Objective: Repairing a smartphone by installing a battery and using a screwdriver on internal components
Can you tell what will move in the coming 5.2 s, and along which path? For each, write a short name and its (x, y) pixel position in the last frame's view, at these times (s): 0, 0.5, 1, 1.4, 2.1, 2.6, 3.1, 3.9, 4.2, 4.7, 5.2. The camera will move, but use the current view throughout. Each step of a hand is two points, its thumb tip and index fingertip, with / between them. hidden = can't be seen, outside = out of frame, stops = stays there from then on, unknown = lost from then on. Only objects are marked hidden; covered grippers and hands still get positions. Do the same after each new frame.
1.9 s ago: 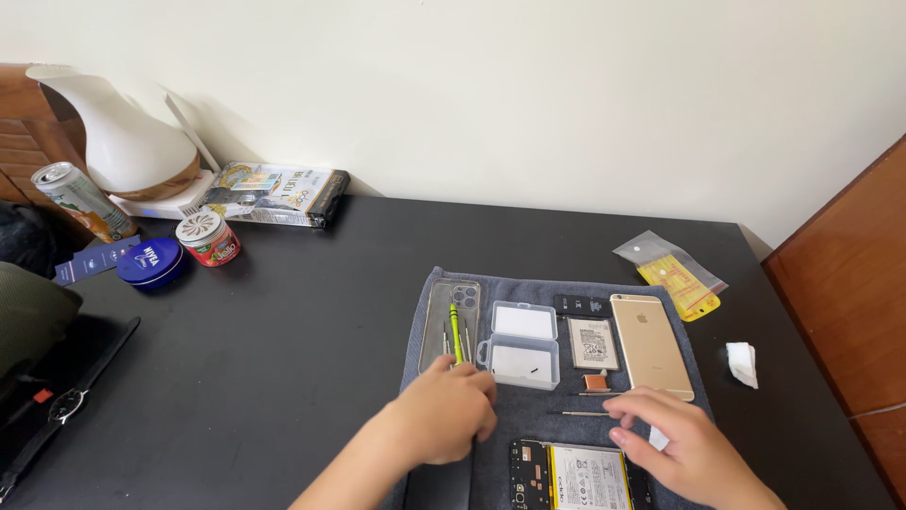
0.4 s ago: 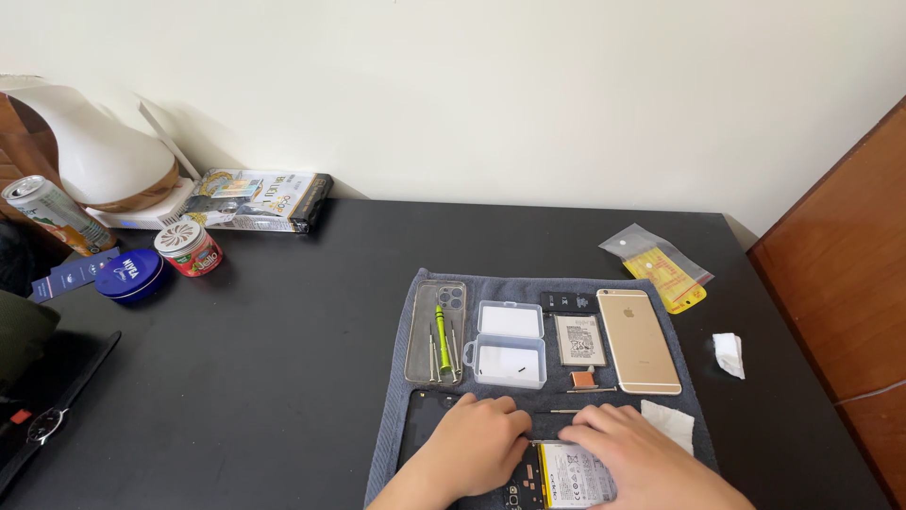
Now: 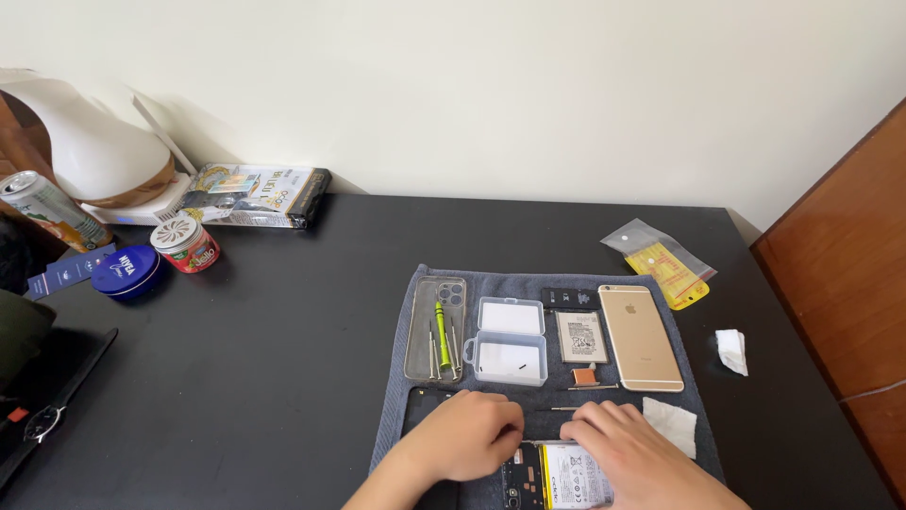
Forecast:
left hand: (512, 433)/(509, 441) (513, 433)/(532, 440) (516, 447)/(529, 440) (522, 439)/(530, 434) (498, 368)/(514, 381) (494, 345)/(505, 339) (448, 390)/(447, 398) (425, 370)/(424, 361) (448, 390)/(442, 390) (467, 471)/(472, 435) (473, 439)/(466, 426)
right hand: outside/(562, 444) (602, 495)/(566, 446) outside/(562, 444) outside/(563, 448) (590, 509)/(559, 450) outside/(558, 450) outside/(557, 449) (640, 388)/(636, 378) (601, 414)/(600, 410) (594, 504)/(566, 435) (569, 508)/(549, 440)

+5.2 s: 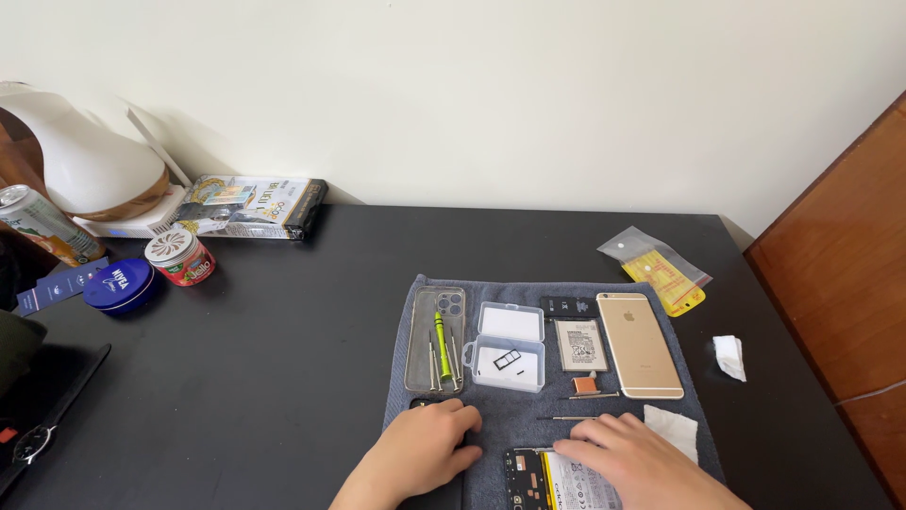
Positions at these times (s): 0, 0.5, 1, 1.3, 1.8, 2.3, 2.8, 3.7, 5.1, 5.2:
opened black smartphone body: (569, 480) (567, 477) (568, 480) (571, 482) (571, 482) (568, 485) (569, 482) (577, 488) outside (599, 508)
white phone battery with yellow edges: (578, 484) (578, 484) (578, 484) (578, 484) (578, 484) (578, 484) (593, 473) hidden outside (603, 502)
left hand: (476, 451)/(469, 438) (492, 376)/(475, 387) (515, 400)/(505, 381) (525, 470)/(540, 437) (522, 484)/(539, 434) outside/(535, 436) (587, 507)/(583, 502) outside/(636, 494) (607, 507)/(654, 492) (578, 507)/(597, 493)
right hand: outside/(552, 450) outside/(555, 453) outside/(554, 451) outside/(573, 449) outside/(581, 446) (616, 487)/(608, 480) (637, 492)/(648, 471) (632, 496)/(643, 477) (626, 488)/(619, 470) (636, 495)/(642, 467)

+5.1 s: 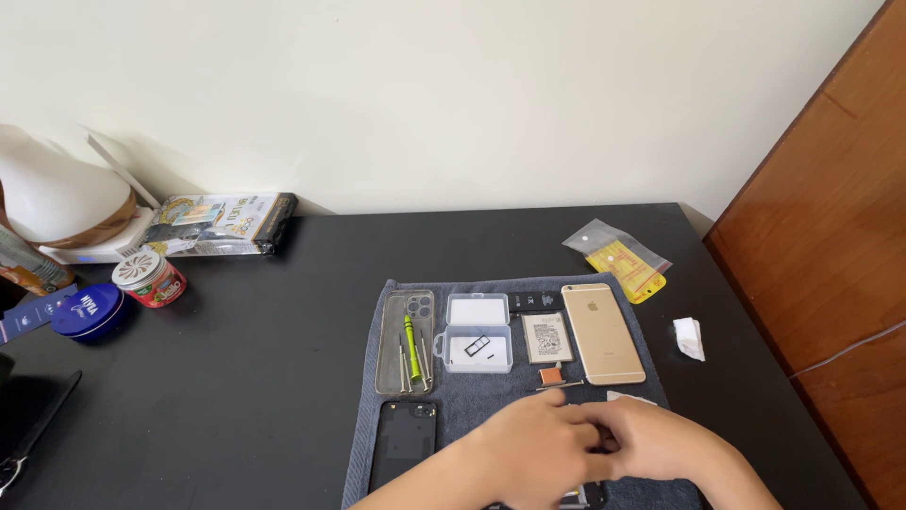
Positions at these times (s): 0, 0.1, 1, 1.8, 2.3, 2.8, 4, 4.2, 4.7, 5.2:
opened black smartphone body: (552, 500) (561, 492) (537, 489) (534, 471) (532, 473) (526, 471) stops
white phone battery with yellow edges: (568, 493) (554, 484) (525, 445) (627, 470) (614, 482) stops
left hand: (567, 490)/(611, 471) (539, 492)/(557, 477) (524, 483)/(511, 464) outside/(509, 427) outside/(506, 426) (459, 434)/(449, 427) outside/(484, 427) outside/(491, 433) (472, 504)/(494, 423) outside/(504, 427)
right hand: (588, 470)/(581, 454) (599, 476)/(603, 449) (590, 432)/(578, 435) (653, 464)/(643, 460) (642, 419)/(631, 413) (580, 404)/(571, 393) (571, 417)/(570, 412) stops

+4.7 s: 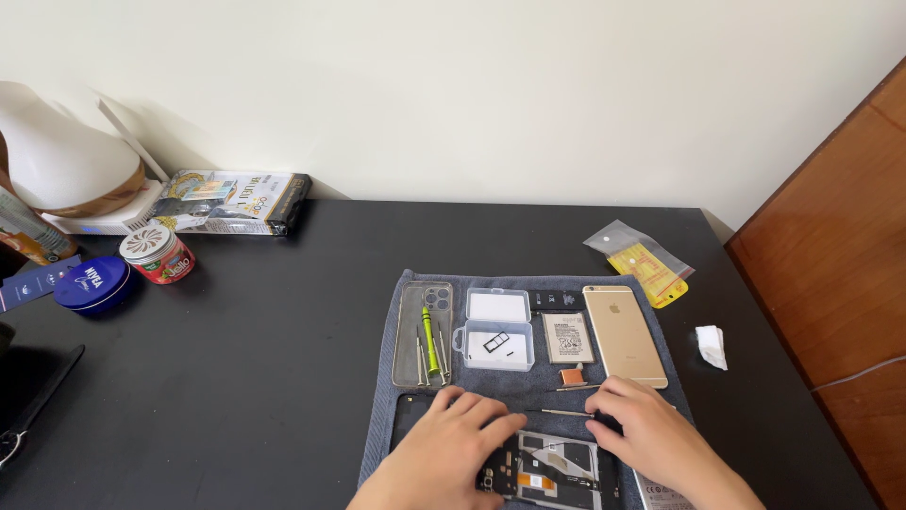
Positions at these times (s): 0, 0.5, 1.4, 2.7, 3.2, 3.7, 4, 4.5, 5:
slim silver precision screwdriver: (563, 412) (563, 413) (576, 401) (592, 416) (590, 416) (581, 411) stops
left hand: (495, 503)/(521, 422) (498, 509)/(529, 426) (530, 471)/(492, 435) (515, 464)/(506, 435) (513, 460)/(497, 446) (513, 460)/(496, 451) stops
right hand: (589, 425)/(590, 421) (589, 422)/(587, 420) (603, 416)/(607, 420) (614, 410)/(600, 419) (613, 410)/(599, 418) (600, 411)/(594, 419) (565, 398)/(580, 409) (578, 411)/(564, 399) (585, 413)/(566, 402)

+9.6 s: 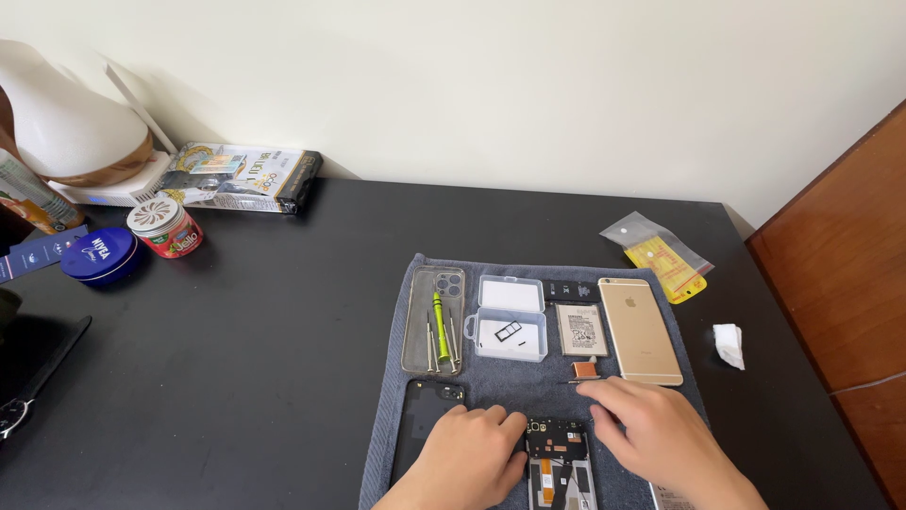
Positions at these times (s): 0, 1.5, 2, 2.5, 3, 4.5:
opened black smartphone body: (559, 468) (585, 487) stops
slim silver precision screwdriver: (587, 405) (614, 392) (617, 381) (626, 379) stops
left hand: (520, 453)/(505, 444) (581, 422)/(577, 438) (594, 422)/(595, 437) (593, 436)/(591, 427) (590, 435)/(586, 427) (505, 404)/(509, 401)
right hand: (599, 410)/(581, 391) (629, 401)/(601, 378) (640, 395)/(613, 370) (644, 389)/(623, 364) stops

